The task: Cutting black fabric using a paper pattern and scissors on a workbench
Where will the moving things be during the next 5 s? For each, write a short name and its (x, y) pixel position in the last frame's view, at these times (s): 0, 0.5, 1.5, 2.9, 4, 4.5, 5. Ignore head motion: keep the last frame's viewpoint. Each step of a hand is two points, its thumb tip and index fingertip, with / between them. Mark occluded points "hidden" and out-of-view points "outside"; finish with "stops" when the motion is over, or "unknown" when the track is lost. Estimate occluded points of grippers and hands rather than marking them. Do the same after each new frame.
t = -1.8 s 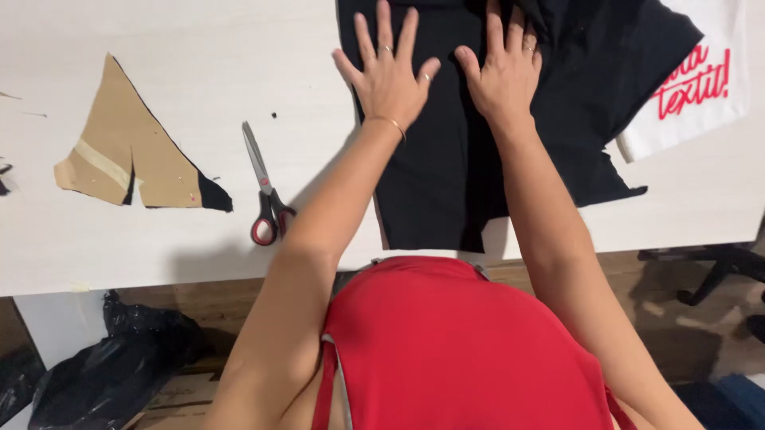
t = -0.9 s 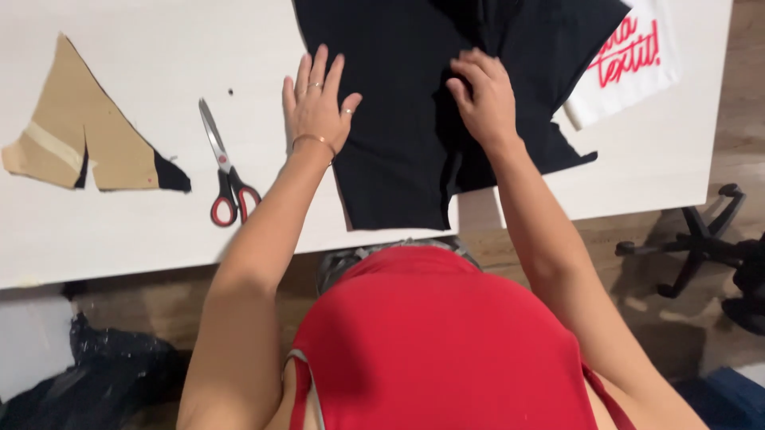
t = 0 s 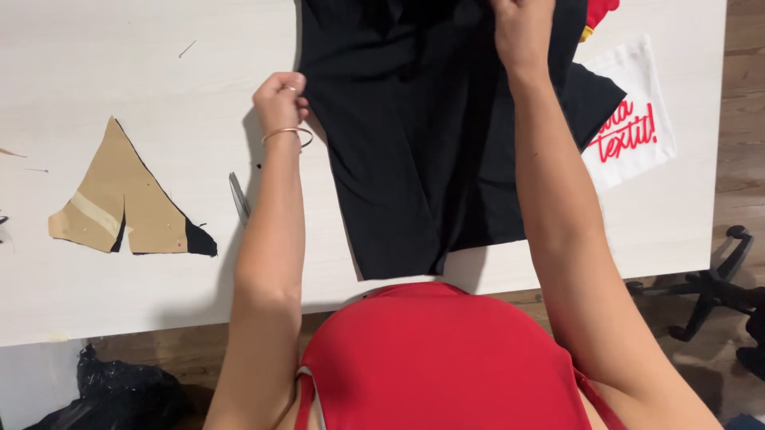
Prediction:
large piece of black fabric: (445, 119) (447, 124) (445, 121) (428, 136) (420, 147) (428, 145) (427, 147)
left hand: (301, 85)/(303, 82) (317, 56)/(297, 77) (319, 42)/(307, 59) (329, 158)/(309, 136) (338, 256)/(326, 223) (333, 254)/(324, 229) (333, 251)/(323, 228)
right hand: outside (376, 243)/(356, 243) (363, 257)/(376, 266) (445, 130)/(459, 125) (428, 221)/(429, 208) (427, 231)/(429, 214) (428, 230)/(427, 216)

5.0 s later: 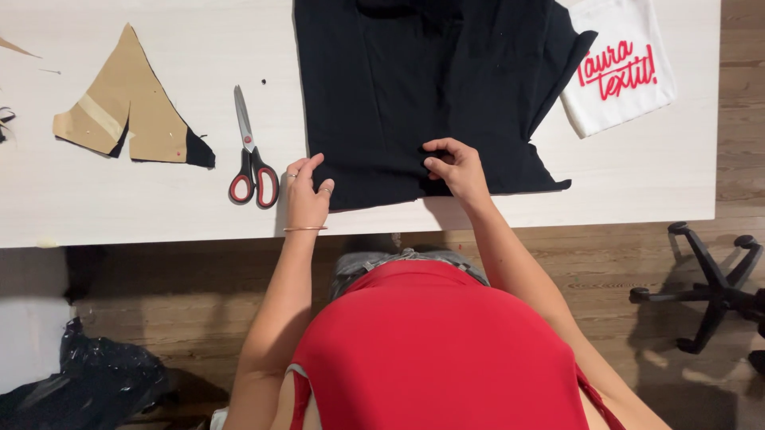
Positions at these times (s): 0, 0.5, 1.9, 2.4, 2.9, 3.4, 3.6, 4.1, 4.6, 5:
large piece of black fabric: (428, 74) (426, 78) (430, 106) (429, 108) (423, 96) (418, 77) (421, 74) (425, 58) stops
left hand: (330, 183)/(322, 158) (332, 185)/(321, 155) (352, 132)/(358, 144) (342, 131)/(349, 128) (354, 178)/(362, 186) (327, 179)/(320, 180) (326, 170)/(320, 173) (360, 78)/(348, 37) (374, 98)/(357, 40) (367, 75)/(354, 36)
right hand: (426, 163)/(426, 149) (425, 164)/(425, 149) (446, 168)/(436, 151) (445, 167)/(436, 151) (450, 109)/(450, 112) (445, 72)/(463, 71) (446, 23)/(471, 16) (446, 10)/(427, 28) (438, 23)/(448, 9) (441, 55)/(470, 22)

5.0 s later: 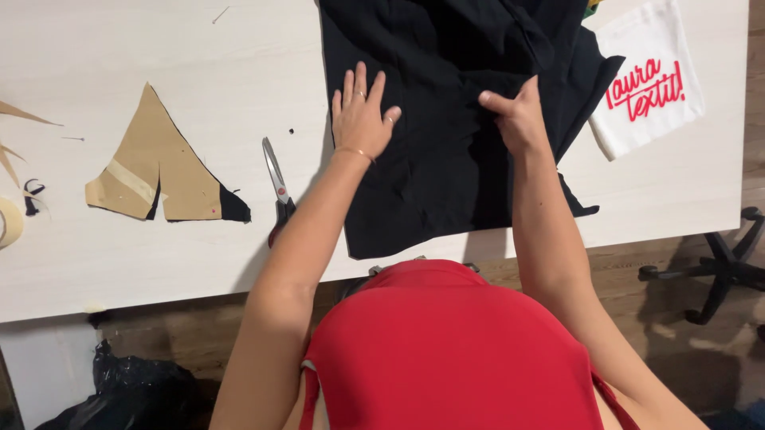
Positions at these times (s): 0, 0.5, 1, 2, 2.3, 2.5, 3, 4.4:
large piece of black fabric: (460, 102) (464, 101) (459, 100) (460, 96) (467, 101) (467, 100) (468, 105) (466, 131)
left hand: (398, 113)/(383, 74) (395, 98)/(382, 54) (408, 101)/(395, 58) (460, 106)/(469, 69) (469, 109)/(467, 58) (469, 111)/(465, 71) (458, 106)/(467, 97) (416, 245)/(417, 211)
right hand: (480, 98)/(506, 59) (496, 111)/(511, 118) (505, 72)/(505, 72) (497, 124)/(503, 125) (472, 150)/(480, 147) (460, 167)/(476, 173) (446, 200)/(448, 196) (449, 220)/(450, 239)

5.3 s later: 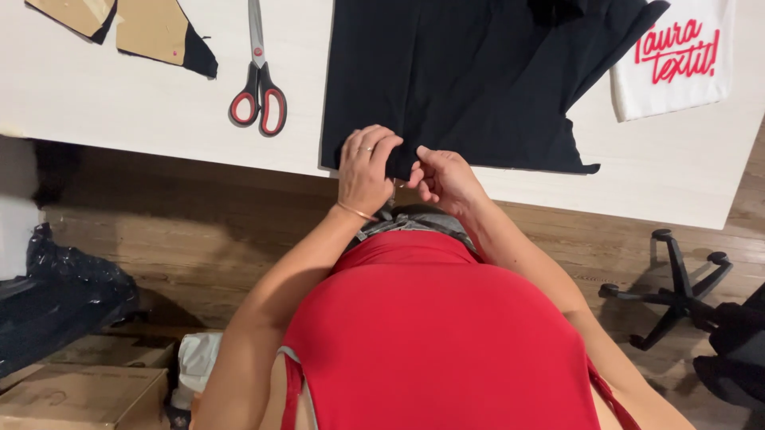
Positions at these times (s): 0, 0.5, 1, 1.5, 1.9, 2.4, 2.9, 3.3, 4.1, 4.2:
large piece of black fabric: (469, 53) (464, 65) (460, 82) (463, 69) (458, 67) (476, 46) (484, 29) (489, 30) (490, 20) (489, 19)
left hand: (378, 167)/(399, 140) (384, 112)/(368, 124) (382, 106)/(365, 112) (389, 120)/(392, 127) (392, 206)/(404, 184) (346, 181)/(346, 154) (356, 151)/(365, 138) (338, 158)/(346, 143) (337, 137)/(344, 127) (338, 136)/(347, 129)
right hand: (420, 150)/(415, 166) (426, 129)/(424, 103) (430, 120)/(423, 102) (418, 181)/(403, 177) (418, 193)/(413, 194) (400, 191)/(386, 173) (404, 143)/(403, 144) (402, 151)/(400, 162) (405, 141)/(407, 154) (406, 147)/(406, 153)

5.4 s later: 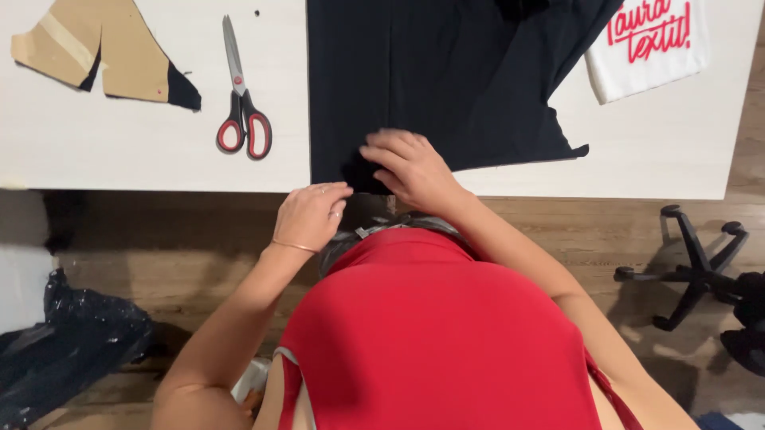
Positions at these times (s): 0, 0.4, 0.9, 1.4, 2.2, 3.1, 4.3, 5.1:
large piece of black fabric: (440, 48) (438, 31) (432, 48) (424, 26) stops
left hand: (344, 202)/(352, 190) (363, 180)/(368, 134) (371, 83)/(352, 29) (353, 135)/(344, 79) (163, 117)/(154, 92) (170, 138)/(168, 126) (162, 134)/(164, 127) (83, 56)/(17, 18)
right hand: (374, 178)/(364, 154) (381, 173)/(380, 163) (423, 75)/(467, 36) (490, 104)/(495, 88) (54, 263)/(165, 299) (359, 211)/(375, 221) (246, 230)/(277, 220) (258, 228)/(283, 220)

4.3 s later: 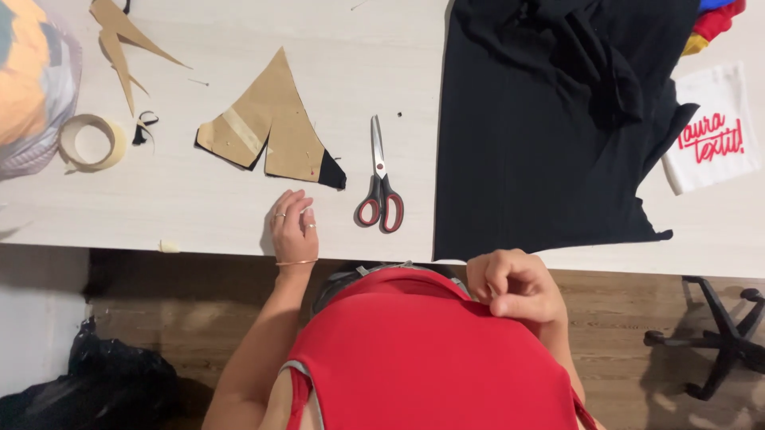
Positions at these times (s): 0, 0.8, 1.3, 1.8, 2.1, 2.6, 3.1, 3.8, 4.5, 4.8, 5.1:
brown paper pattern pinned to black cutout: (270, 127) (270, 127) (270, 107) (321, 91) (365, 146) (434, 139) (502, 147) (497, 154) (509, 153) (516, 134) (530, 158)
left hand: (307, 206)/(309, 200) (238, 137)/(195, 106) (217, 108)/(207, 96) (277, 84)/(312, 63) (331, 119)/(383, 104) (434, 86)/(475, 95) unknown
right hand: (492, 310)/(502, 300) (490, 306)/(504, 300) (487, 299)/(498, 291) (379, 179)/(426, 91) (383, 166)/(382, 81) (459, 184)/(453, 174) (516, 201)/(518, 185) (540, 136)/(559, 137) (561, 138)/(579, 139) (564, 150)/(581, 149) (582, 181)/(583, 166)

